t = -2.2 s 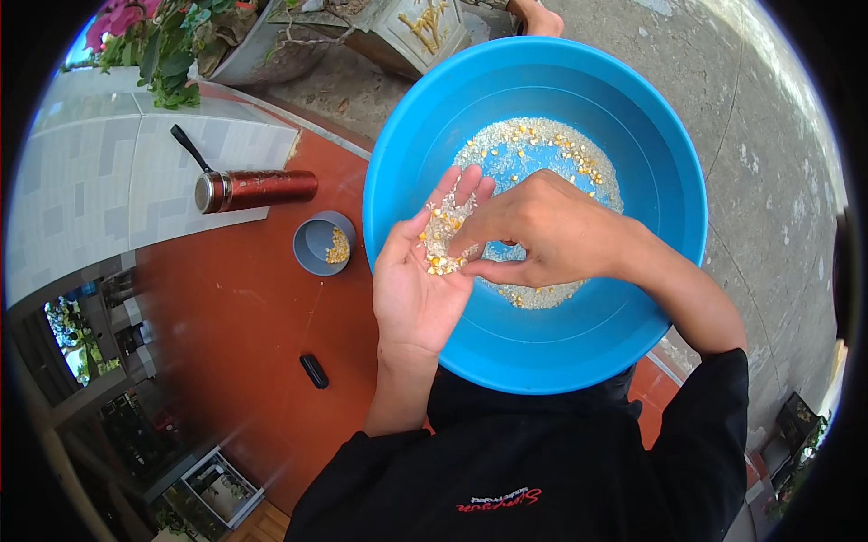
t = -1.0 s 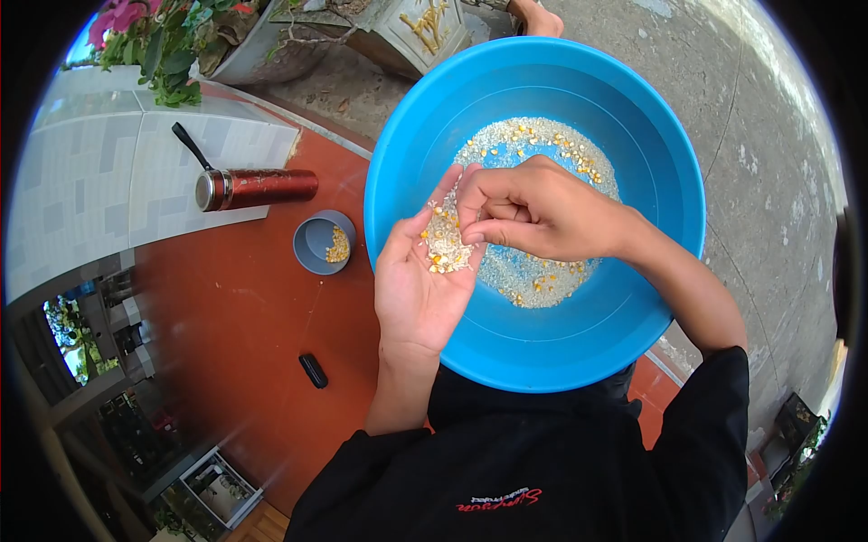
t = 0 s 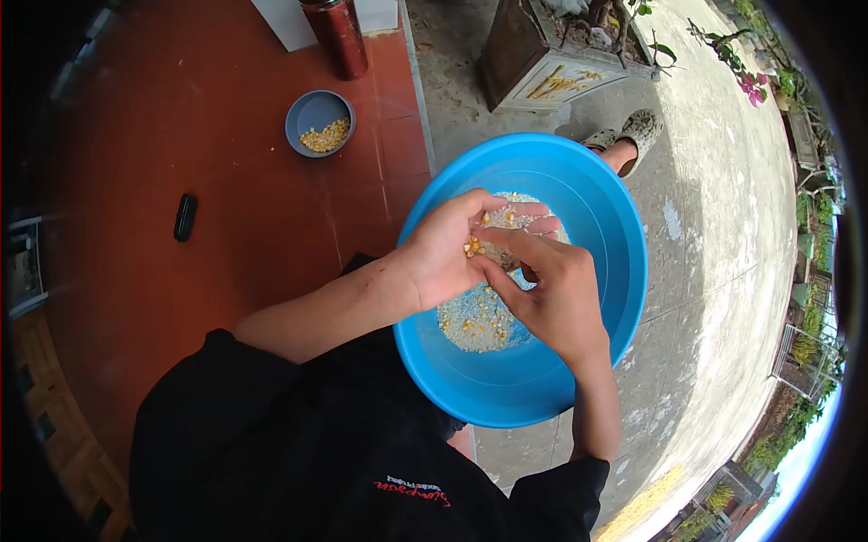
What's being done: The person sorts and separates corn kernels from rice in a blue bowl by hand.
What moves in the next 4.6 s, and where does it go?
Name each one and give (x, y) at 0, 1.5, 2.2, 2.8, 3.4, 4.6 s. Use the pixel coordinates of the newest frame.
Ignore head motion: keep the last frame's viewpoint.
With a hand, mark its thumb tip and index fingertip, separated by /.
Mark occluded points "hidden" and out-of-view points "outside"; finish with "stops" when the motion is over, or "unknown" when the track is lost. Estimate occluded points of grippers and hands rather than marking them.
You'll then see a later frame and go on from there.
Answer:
right hand: (486, 262)/(484, 236) (474, 269)/(478, 252) (471, 263)/(470, 240) (485, 260)/(488, 236) (486, 258)/(488, 242) (528, 236)/(526, 234)

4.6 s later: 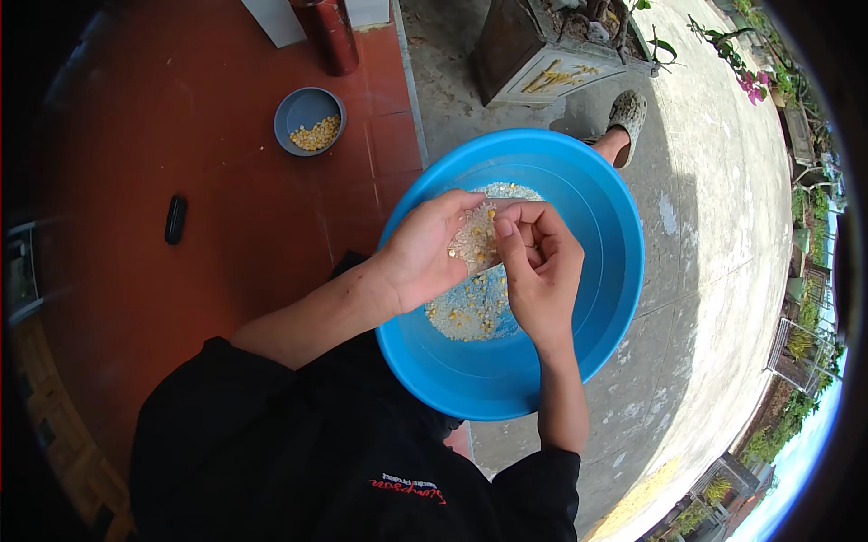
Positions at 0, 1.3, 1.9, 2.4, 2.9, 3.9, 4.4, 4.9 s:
left hand: (478, 189)/(519, 198) (478, 194)/(521, 198) (480, 198)/(522, 198) (492, 206)/(523, 196) (487, 218)/(523, 198) (487, 229)/(524, 199) (488, 215)/(522, 201) (496, 219)/(522, 201)
right hand: (503, 220)/(502, 219) (511, 224)/(508, 230) (497, 232)/(501, 223) (518, 216)/(509, 236) (516, 234)/(505, 219) (497, 242)/(505, 229) (532, 222)/(526, 224) (513, 248)/(523, 229)

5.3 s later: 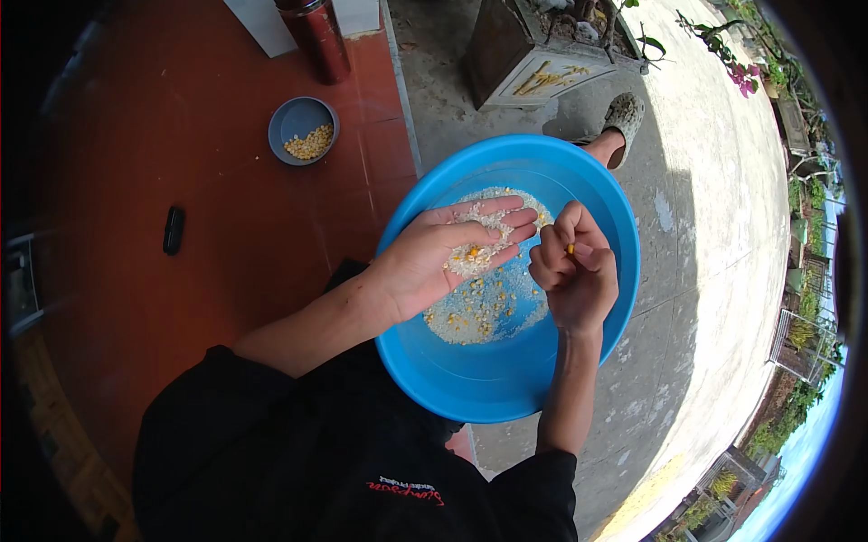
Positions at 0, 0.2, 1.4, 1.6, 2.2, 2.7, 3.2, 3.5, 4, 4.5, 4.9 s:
handful of rice and corn kernels: (476, 245) (476, 245) (465, 241) stops
left hand: (498, 229)/(520, 202) (505, 235)/(521, 203) (472, 205)/(517, 200) stops
right hand: (572, 243)/(562, 243) (569, 238)/(555, 245) (495, 251)/(493, 226) (483, 252)/(482, 230) (473, 263)/(476, 234) (490, 255)/(494, 241) (484, 251)/(491, 232) (473, 253)/(481, 236) (500, 247)/(500, 236) (499, 254)/(491, 238) (492, 262)/(484, 238)

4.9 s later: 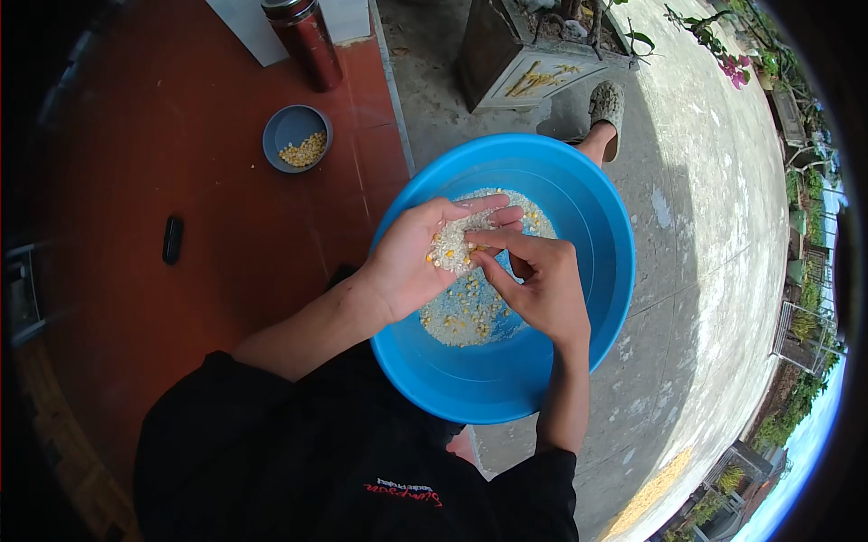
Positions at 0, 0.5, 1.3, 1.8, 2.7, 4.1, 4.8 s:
right hand: (484, 261)/(475, 238) (523, 243)/(516, 242) (484, 248)/(483, 235) (492, 253)/(492, 242) (476, 262)/(482, 251) (466, 273)/(466, 254) (487, 251)/(493, 258)

